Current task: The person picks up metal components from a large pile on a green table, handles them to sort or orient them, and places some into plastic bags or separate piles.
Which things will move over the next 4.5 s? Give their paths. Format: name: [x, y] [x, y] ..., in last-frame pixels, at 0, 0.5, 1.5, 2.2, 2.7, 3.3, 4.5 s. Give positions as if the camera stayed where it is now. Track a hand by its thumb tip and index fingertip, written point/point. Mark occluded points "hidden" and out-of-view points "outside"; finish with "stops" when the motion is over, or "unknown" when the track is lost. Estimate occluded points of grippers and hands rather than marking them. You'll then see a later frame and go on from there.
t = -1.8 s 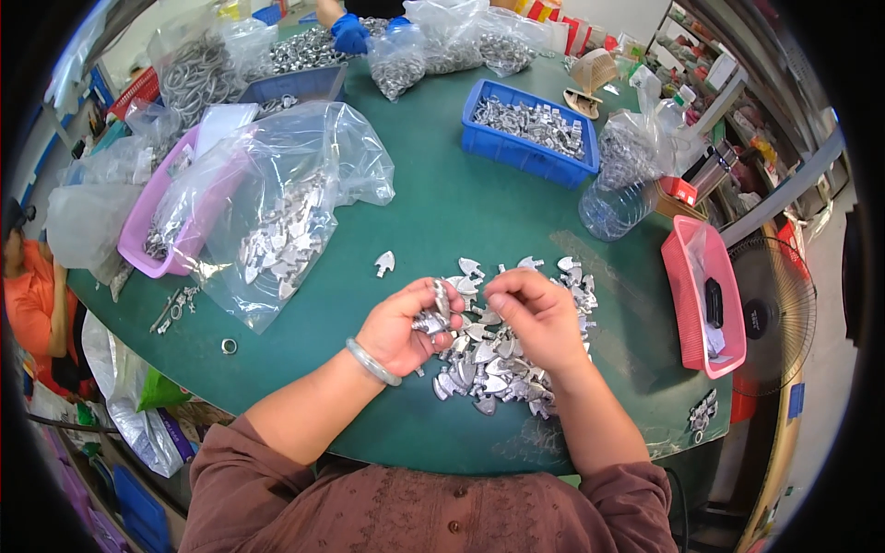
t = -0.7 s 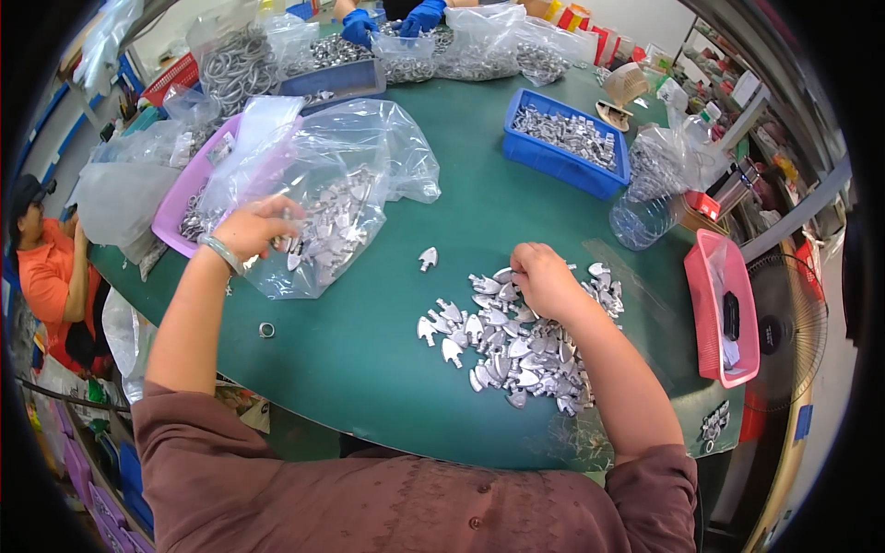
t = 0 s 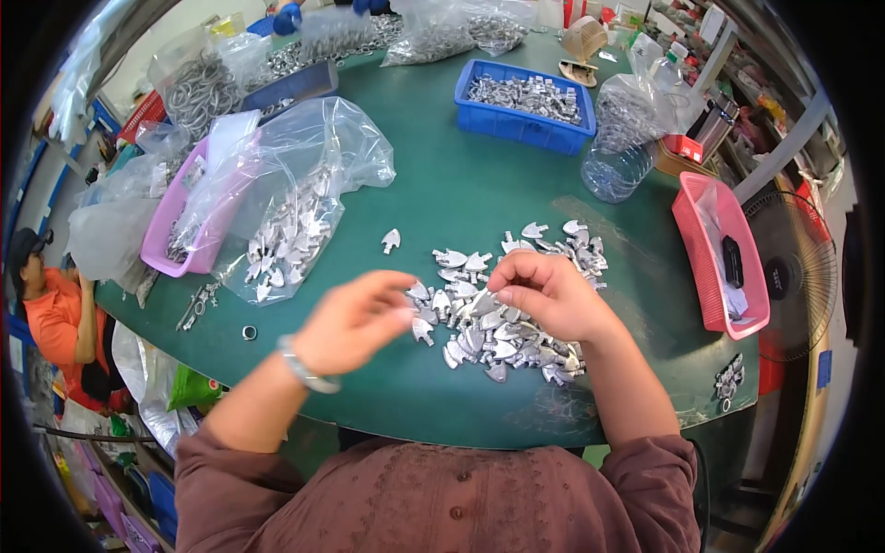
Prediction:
handful of silver metal parts: hidden hidden hidden hidden [416, 311] hidden [402, 276]
left hand: [405, 317]/[411, 286] [463, 303]/[476, 300] [442, 275]/[451, 287] [433, 281]/[451, 271] [431, 272]/[441, 279] [451, 295]/[455, 299] [397, 256]/[411, 240]
right hand: [501, 295]/[495, 288] [512, 293]/[503, 280] [473, 279]/[469, 276] [503, 275]/[495, 267] [491, 291]/[488, 278] [490, 285]/[476, 273] [468, 264]/[460, 242]

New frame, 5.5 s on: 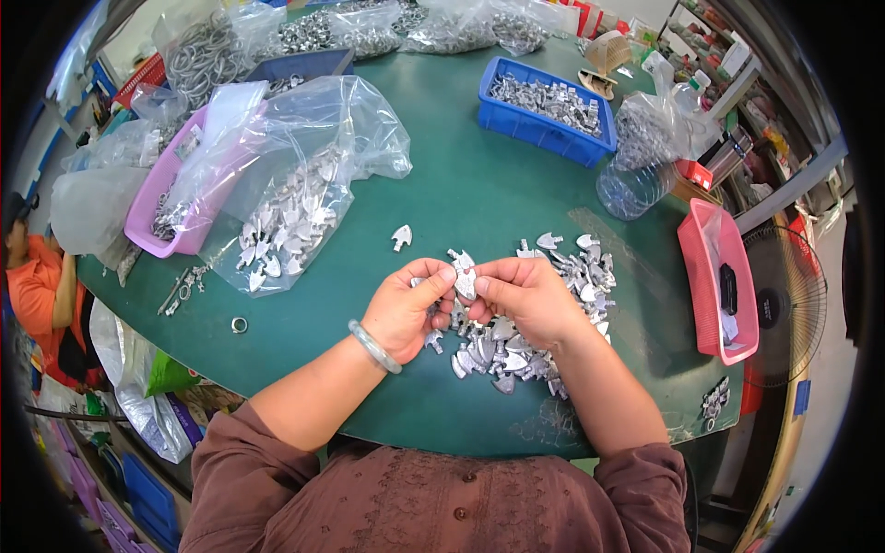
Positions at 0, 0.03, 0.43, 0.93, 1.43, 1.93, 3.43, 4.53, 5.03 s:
handful of silver metal parts: [430, 307] [429, 307] [423, 291] [394, 260] [409, 286] [444, 315] [360, 230] [429, 292] [435, 310]
spade-shaped metal part: [402, 236] [402, 236] [402, 236] [402, 236] [402, 236] [402, 236] [402, 236] [478, 283] [477, 289]
spade-shaped metal part: hidden hidden hidden hidden [479, 258] [482, 282] hidden hidden hidden
left hand: [449, 269]/[449, 276] [449, 270]/[449, 277] [455, 279]/[458, 270] [385, 226]/[404, 223] [423, 249]/[429, 255] [463, 284]/[473, 301] [354, 207]/[370, 194] [432, 271]/[449, 279] [450, 280]/[461, 286]
right hand: [478, 281]/[463, 279] [477, 281]/[462, 279] [480, 288]/[475, 271] [467, 264]/[469, 250] [485, 255]/[482, 254] [496, 275]/[489, 269] [443, 238]/[429, 224] [499, 274]/[489, 267] [492, 275]/[486, 272]

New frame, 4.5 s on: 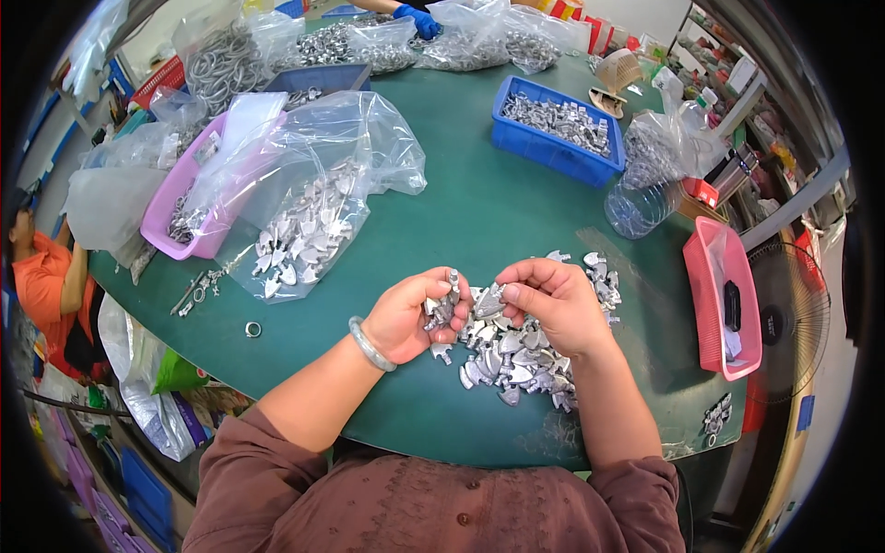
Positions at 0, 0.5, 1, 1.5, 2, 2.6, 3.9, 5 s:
handful of silver metal parts: [441, 304] [446, 322] [450, 315] [437, 296] [426, 302] [447, 330] [432, 297] [449, 327]
left hand: [445, 284]/[461, 292] [461, 294]/[472, 300] [469, 306]/[477, 296] [425, 268]/[451, 262] [432, 264]/[435, 279] [465, 302]/[477, 303] [430, 276]/[440, 265] [473, 302]/[474, 310]
right hand: [509, 289]/[500, 282] [502, 289]/[496, 287] [494, 308]/[482, 296] [497, 316]/[494, 295] [501, 300]/[496, 294] [499, 308]/[495, 286] [502, 319]/[485, 301] [495, 303]/[485, 286]

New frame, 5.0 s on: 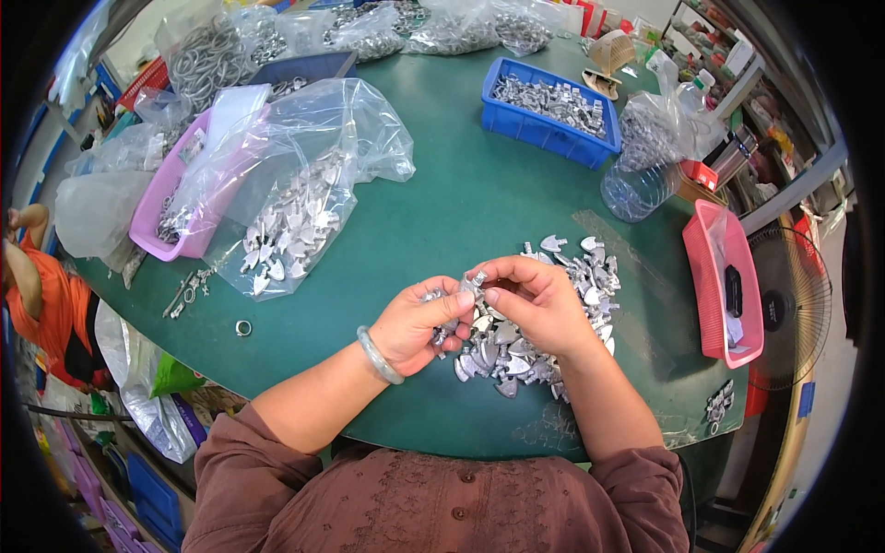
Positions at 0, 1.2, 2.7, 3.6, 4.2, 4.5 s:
handful of silver metal parts: [441, 318] [226, 248] hidden hidden hidden hidden
left hand: [466, 291]/[467, 300] [225, 227]/[227, 232] [280, 328]/[277, 310] [255, 288]/[275, 248] [346, 236]/[351, 241] [350, 253]/[346, 245]
right hand: [489, 292]/[477, 274] [494, 278]/[484, 273] [467, 332]/[462, 314] [434, 324]/[419, 295] [419, 329]/[422, 305] [428, 318]/[423, 305]

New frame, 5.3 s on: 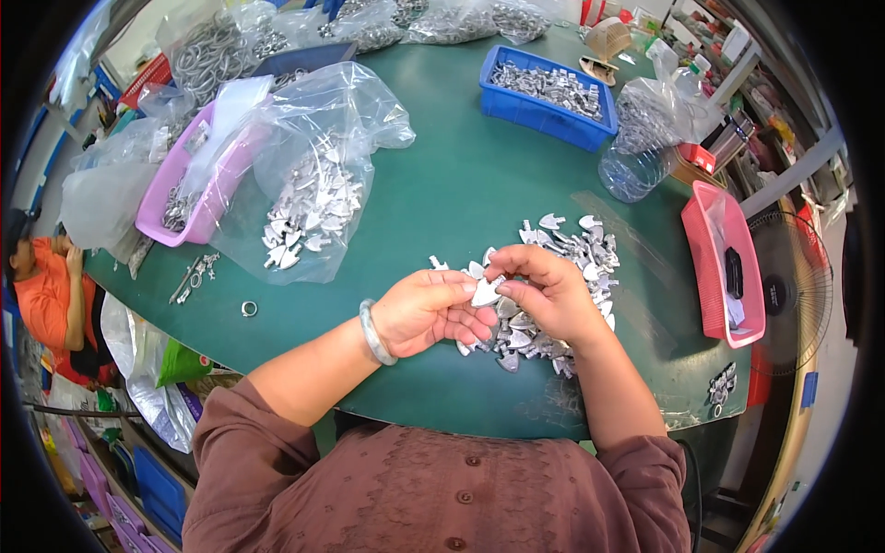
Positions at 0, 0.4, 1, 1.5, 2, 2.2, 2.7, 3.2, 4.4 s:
spade-shaped metal part: [485, 292] [485, 294] [475, 287] [437, 292] hidden hidden hidden hidden hidden
spade-shaped metal part: hidden hidden hidden hidden hidden hidden hidden [487, 306] [467, 285]
left hand: [468, 283]/[486, 293] [469, 291]/[486, 291] [459, 283]/[476, 285] [432, 259]/[452, 268] [470, 298]/[482, 307] [470, 299]/[481, 303] [457, 287]/[469, 289] [466, 294]/[474, 300] [458, 289]/[469, 285]
right hand: [505, 288]/[494, 265] [507, 287]/[496, 268] [503, 294]/[493, 270] [501, 340]/[490, 305] [507, 303]/[495, 276] [506, 305]/[502, 292] [498, 379]/[485, 361] [497, 297]/[485, 280] [501, 321]/[493, 295]

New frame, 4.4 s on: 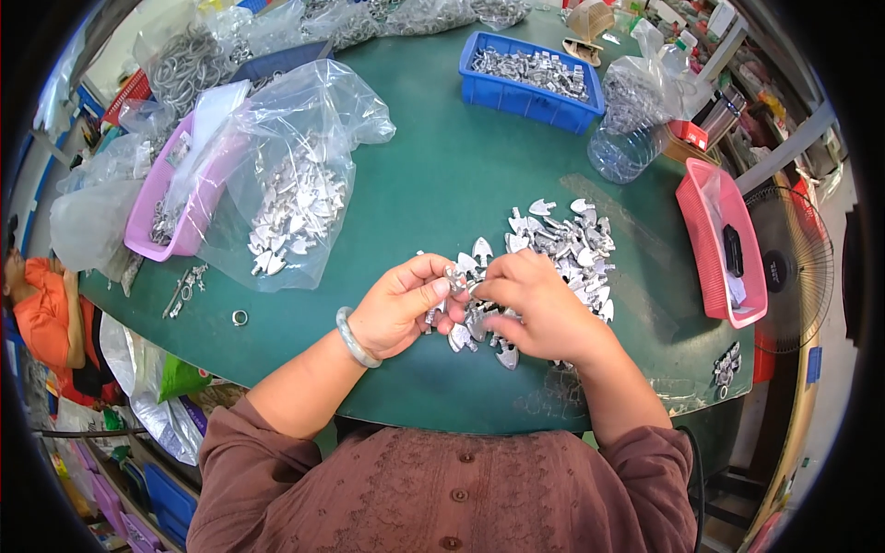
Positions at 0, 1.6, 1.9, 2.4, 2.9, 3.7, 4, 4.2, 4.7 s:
handful of silver metal parts: [436, 310] [446, 324] [435, 295] [411, 295] [432, 317] [425, 293] [428, 295] [433, 321] [436, 325]
left hand: [446, 284]/[458, 279] [461, 297]/[478, 302] [438, 275]/[460, 277] [421, 254]/[436, 265] [450, 283]/[462, 286] [423, 261]/[440, 273] [426, 266]/[441, 272] [453, 282]/[464, 289] [456, 292]/[466, 295]
right hand: [494, 314]/[483, 288] [486, 297]/[478, 289] [499, 285]/[490, 272] [483, 300]/[483, 296] [492, 282]/[494, 287] [501, 297]/[493, 279] [499, 299]/[498, 278] [486, 302]/[482, 277] [495, 285]/[488, 275]

